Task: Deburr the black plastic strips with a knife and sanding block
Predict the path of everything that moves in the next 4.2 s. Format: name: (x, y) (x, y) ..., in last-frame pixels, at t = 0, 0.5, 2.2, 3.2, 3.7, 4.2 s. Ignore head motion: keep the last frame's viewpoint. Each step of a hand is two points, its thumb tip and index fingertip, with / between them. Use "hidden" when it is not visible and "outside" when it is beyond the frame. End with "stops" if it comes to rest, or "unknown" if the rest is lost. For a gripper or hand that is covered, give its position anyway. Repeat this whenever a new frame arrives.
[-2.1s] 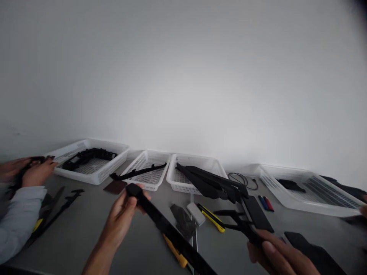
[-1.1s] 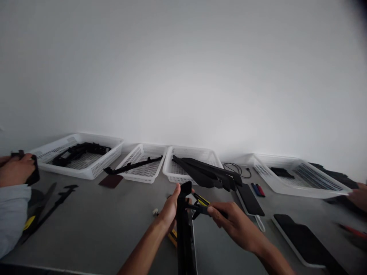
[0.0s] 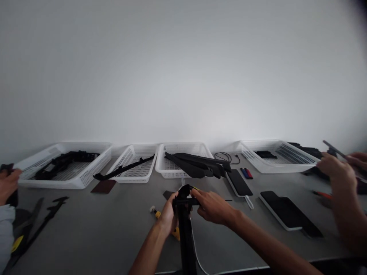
long black plastic strip: (186, 233) (184, 232) hidden (181, 233) (180, 233) (179, 229)
caliper: (194, 202) (196, 201) (200, 221) (195, 218) (194, 219) (210, 203)
right hand: (203, 208)/(191, 199) (203, 205)/(198, 197) (208, 230)/(202, 217) (203, 225)/(197, 209) (203, 224)/(197, 209) (214, 211)/(211, 199)

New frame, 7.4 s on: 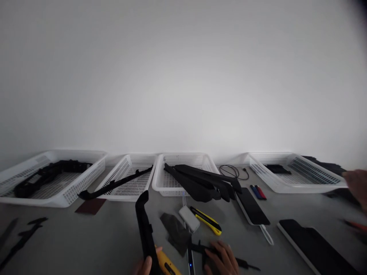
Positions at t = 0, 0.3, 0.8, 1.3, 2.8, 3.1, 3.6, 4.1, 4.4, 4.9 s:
long black plastic strip: hidden hidden (165, 238) (175, 239) (178, 244) (178, 244) (184, 241) (180, 242) (178, 244) (177, 241)
yellow and black utility knife: (206, 221) (206, 221) (214, 220) (211, 239) (206, 239) (206, 239) (209, 239) (209, 246) (213, 241) (212, 245)

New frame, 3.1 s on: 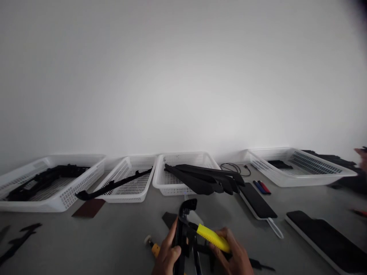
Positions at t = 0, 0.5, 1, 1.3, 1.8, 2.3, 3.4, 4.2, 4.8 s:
long black plastic strip: (181, 243) (187, 239) (184, 240) (181, 241) (180, 238) (181, 236) (184, 236) (184, 234) (182, 232)
yellow and black utility knife: (211, 237) (214, 235) (215, 242) (219, 236) (218, 241) (220, 236) (212, 238) (217, 245) (214, 242)
right hand: (211, 242)/(213, 238) (212, 240)/(213, 242) (214, 244)/(215, 245) (216, 242)/(218, 248) (216, 243)/(219, 248) (217, 240)/(220, 247) (211, 241)/(211, 247) (217, 249)/(217, 249) (212, 245)/(213, 249)

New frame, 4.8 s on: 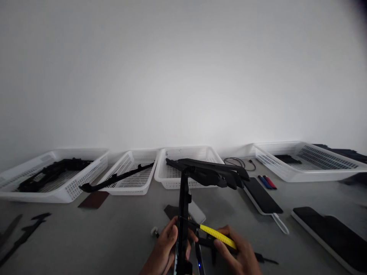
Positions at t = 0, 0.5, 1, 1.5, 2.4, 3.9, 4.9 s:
long black plastic strip: (183, 225) (184, 221) (184, 220) (182, 220) (182, 222) (179, 217) (180, 205)
left hand: (177, 224)/(189, 222) (180, 235)/(187, 219) (179, 228)/(188, 217) (175, 223)/(185, 217) (179, 234)/(188, 212) (175, 236)/(185, 216) (178, 239)/(184, 218)

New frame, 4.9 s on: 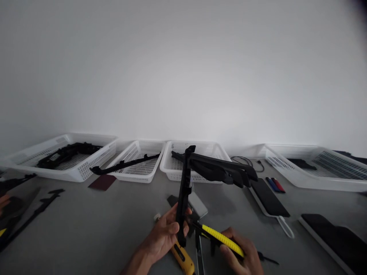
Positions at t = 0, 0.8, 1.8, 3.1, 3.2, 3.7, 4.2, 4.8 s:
long black plastic strip: (183, 195) (186, 195) (187, 206) (183, 208) (183, 208) (183, 208) (184, 208) (186, 212)
yellow and black utility knife: hidden (222, 227) (222, 232) (214, 231) (214, 231) (214, 231) (218, 226) (217, 224)
left hand: (180, 227)/(187, 208) (182, 225)/(189, 208) (185, 249)/(197, 212) (182, 218)/(180, 196) (182, 217)/(180, 197) (182, 232)/(179, 195) (185, 235)/(179, 195) (182, 215)/(185, 201)

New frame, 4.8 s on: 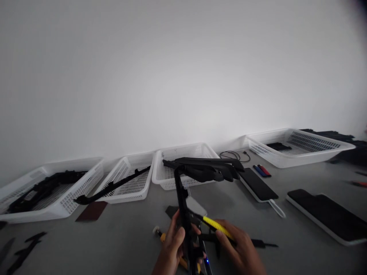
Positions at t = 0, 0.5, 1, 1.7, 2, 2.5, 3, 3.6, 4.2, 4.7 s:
long black plastic strip: (185, 222) (187, 225) (185, 226) (187, 227) (183, 228) (180, 229) (181, 230) (183, 235) (183, 238) (185, 236)
yellow and black utility knife: (216, 226) (217, 226) (217, 231) (216, 229) (218, 227) (220, 230) (222, 229) (219, 227) (223, 230) (228, 218)
left hand: (182, 227)/(183, 210) (185, 232)/(187, 211) (184, 238)/(182, 207) (183, 235)/(184, 212) (176, 225)/(184, 215) (174, 228)/(181, 212) (173, 229)/(185, 214) (177, 228)/(185, 214) (177, 223)/(188, 216) (180, 229)/(185, 209)
right hand: (215, 231)/(207, 226) (217, 230)/(209, 228) (217, 234)/(209, 227) (216, 233)/(208, 227) (218, 234)/(210, 226) (219, 233)/(212, 226) (220, 233)/(213, 225) (218, 235)/(211, 226) (221, 235)/(215, 224) (226, 225)/(219, 219)

